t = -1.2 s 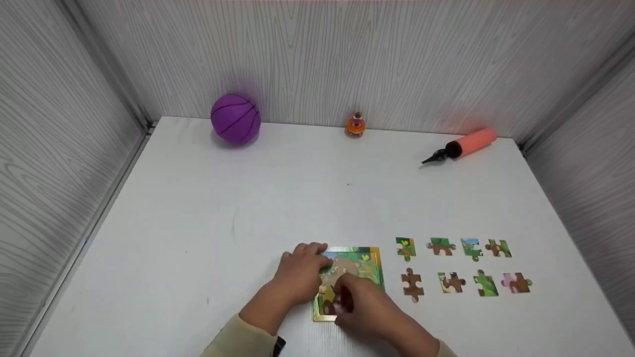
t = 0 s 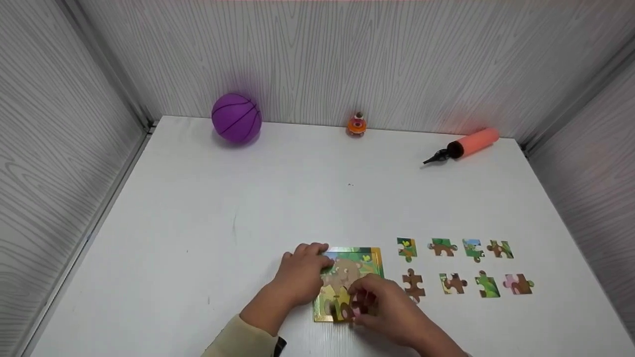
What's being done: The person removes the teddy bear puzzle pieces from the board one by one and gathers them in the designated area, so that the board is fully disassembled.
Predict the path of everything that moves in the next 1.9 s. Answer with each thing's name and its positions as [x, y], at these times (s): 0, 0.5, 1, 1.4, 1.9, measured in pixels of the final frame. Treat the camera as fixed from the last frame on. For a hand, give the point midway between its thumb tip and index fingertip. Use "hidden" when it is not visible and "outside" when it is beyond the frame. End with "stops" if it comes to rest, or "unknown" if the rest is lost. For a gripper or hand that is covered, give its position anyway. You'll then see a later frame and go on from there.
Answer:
yellow and brown corner puzzle piece: [343, 306] [386, 304] [412, 311] [420, 323] [422, 326]
right hand: [345, 303] [386, 300] [413, 307] [422, 320] [423, 326]

